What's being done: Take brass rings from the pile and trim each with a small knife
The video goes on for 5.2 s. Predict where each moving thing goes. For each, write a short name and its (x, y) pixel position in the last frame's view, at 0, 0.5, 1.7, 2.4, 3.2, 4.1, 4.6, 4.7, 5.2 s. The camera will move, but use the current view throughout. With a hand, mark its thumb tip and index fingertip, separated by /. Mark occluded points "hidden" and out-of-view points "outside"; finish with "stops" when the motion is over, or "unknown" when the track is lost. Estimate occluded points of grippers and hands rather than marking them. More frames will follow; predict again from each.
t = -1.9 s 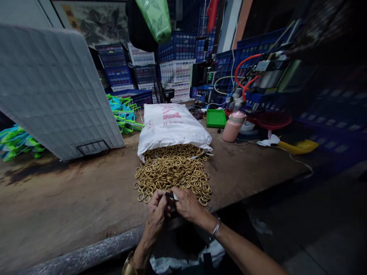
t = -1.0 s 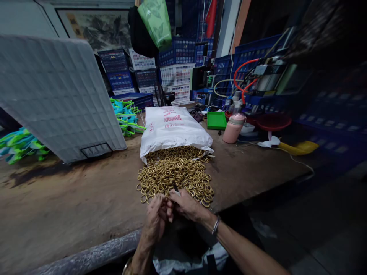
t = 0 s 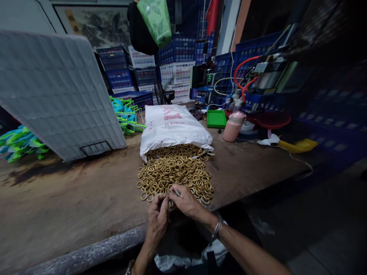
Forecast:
small knife with white handle: (177, 192) (176, 191) (175, 195) (171, 205) (174, 194) (172, 197) (169, 199) (169, 199) (164, 191)
brass ring: (169, 198) (169, 200) (152, 209) hidden hidden hidden hidden hidden hidden
brass ring: hidden hidden hidden (158, 208) (166, 201) (167, 199) (163, 197) (163, 197) (150, 213)
left hand: (168, 198)/(169, 199) (167, 199)/(169, 202) (152, 206)/(154, 208) (147, 205)/(149, 206) (164, 199)/(164, 203) (164, 196)/(164, 200) (164, 197)/(163, 201) (164, 197)/(163, 201) (151, 209)/(152, 215)
right hand: (167, 191)/(172, 199) (169, 191)/(169, 197) (178, 200)/(174, 197) (178, 206)/(171, 202) (167, 196)/(170, 200) (174, 199)/(169, 199) (176, 202)/(169, 198) (176, 202)/(169, 198) (170, 194)/(165, 191)

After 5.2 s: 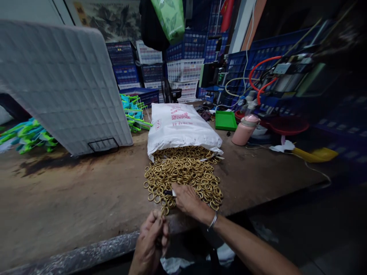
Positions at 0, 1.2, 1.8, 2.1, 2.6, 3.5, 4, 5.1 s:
small knife with white handle: (172, 193) (151, 194) (157, 193) (162, 192) (168, 192) (171, 193) (166, 203) (141, 188)
brass ring: hidden hidden (150, 204) (154, 205) (158, 203) hidden hidden hidden
brass ring: hidden hidden hidden hidden hidden (159, 203) hidden (134, 214)
left hand: (162, 213)/(162, 219) (137, 207)/(139, 201) (150, 204)/(152, 208) (154, 204)/(157, 210) (157, 203)/(160, 208) (159, 202)/(160, 208) unknown
right hand: (178, 197)/(173, 193) (151, 199)/(150, 199) (151, 198)/(154, 201) (152, 199)/(159, 208) (157, 198)/(161, 202) (168, 194)/(167, 199) (171, 204)/(166, 204) (146, 185)/(145, 184)

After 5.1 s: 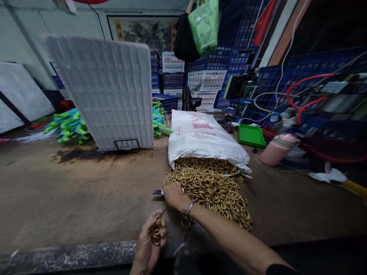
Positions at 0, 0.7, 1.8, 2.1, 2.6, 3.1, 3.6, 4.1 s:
small knife with white handle: (161, 192) (178, 194) (207, 208) (206, 207) (196, 219) (196, 216) (197, 210) (190, 229)
brass ring: hidden hidden (197, 212) (197, 215) (194, 213) (193, 214) (186, 218) hidden
left hand: (157, 215)/(161, 211) (164, 210)/(165, 212) (202, 219)/(200, 217) (197, 215)/(196, 221) (193, 213)/(190, 215) (194, 214)/(191, 220) (192, 219)/(190, 227) (163, 212)/(165, 212)
right hand: (167, 191)/(165, 190) (172, 197)/(173, 201) (197, 206)/(200, 214) (196, 205)/(199, 214) (205, 226)/(193, 217) (204, 224)/(192, 216) (204, 218)/(197, 214) (197, 235)/(189, 222)

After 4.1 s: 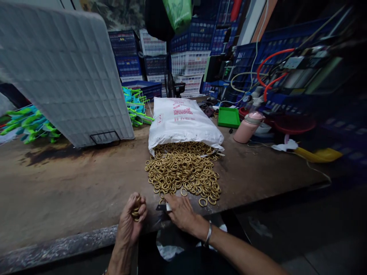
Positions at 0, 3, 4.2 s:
small knife with white handle: (166, 207) (174, 205) (181, 220)
left hand: (137, 197)/(139, 196) (163, 216)/(162, 221) (177, 220)/(175, 225)
right hand: (172, 211)/(166, 202) (162, 208)/(165, 212) (187, 225)/(177, 220)

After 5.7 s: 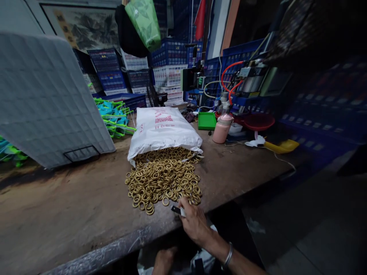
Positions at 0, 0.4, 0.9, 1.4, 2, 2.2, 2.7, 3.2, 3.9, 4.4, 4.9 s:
small knife with white handle: (181, 212) (176, 218) (172, 218) (173, 222) (168, 228) (168, 228) (165, 209) (167, 206) (166, 211) (169, 210) (163, 221)
brass ring: (180, 203) (165, 220) (162, 224) (162, 223) (160, 223) (159, 224) (155, 231) (146, 238) hidden hidden hidden
brass ring: (166, 201) (166, 201) (166, 201) (166, 201) (166, 201) (166, 201) (165, 200) (162, 207) (156, 219) stops
left hand: (183, 245)/(182, 250) (162, 227)/(160, 224) (163, 224)/(166, 234) (159, 225)/(160, 231) (159, 227)/(160, 235) (158, 228)/(160, 237) (158, 230)/(163, 234) (147, 221)/(150, 223) (157, 221)/(159, 227) stops
right hand: (184, 214)/(178, 209) (169, 219)/(169, 218) (165, 218)/(167, 223) (169, 224)/(165, 224) (174, 235)/(164, 228) (174, 236)/(164, 229) (171, 213)/(166, 205) (168, 208)/(166, 207) (158, 214)/(163, 221) (163, 212)/(163, 219) (169, 227)/(161, 220)

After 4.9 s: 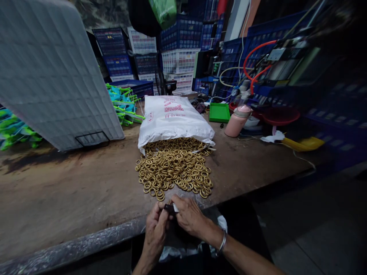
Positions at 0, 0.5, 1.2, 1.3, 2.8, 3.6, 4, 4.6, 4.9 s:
small knife with white handle: (174, 208) (172, 197) (165, 214) (166, 215) (176, 185) (176, 192) (176, 193) (170, 202) (169, 189)
brass ring: (169, 205) (160, 215) hidden hidden hidden hidden hidden hidden hidden
brass ring: hidden hidden hidden hidden (162, 195) (166, 197) (165, 198) (163, 200) (156, 207)
left hand: (169, 206)/(169, 212) (167, 215)/(168, 223) (157, 216)/(159, 219) (158, 217)/(160, 221) (162, 199)/(161, 193) (167, 199)/(169, 208) (163, 198)/(165, 204) (162, 202)/(163, 213) (156, 205)/(160, 213)
right hand: (180, 214)/(172, 207) (176, 200)/(171, 198) (171, 218)/(162, 212) (171, 218)/(163, 213) (168, 192)/(169, 191) (168, 195)/(170, 200) (170, 193)/(168, 200) (176, 204)/(167, 199) (176, 194)/(169, 189)

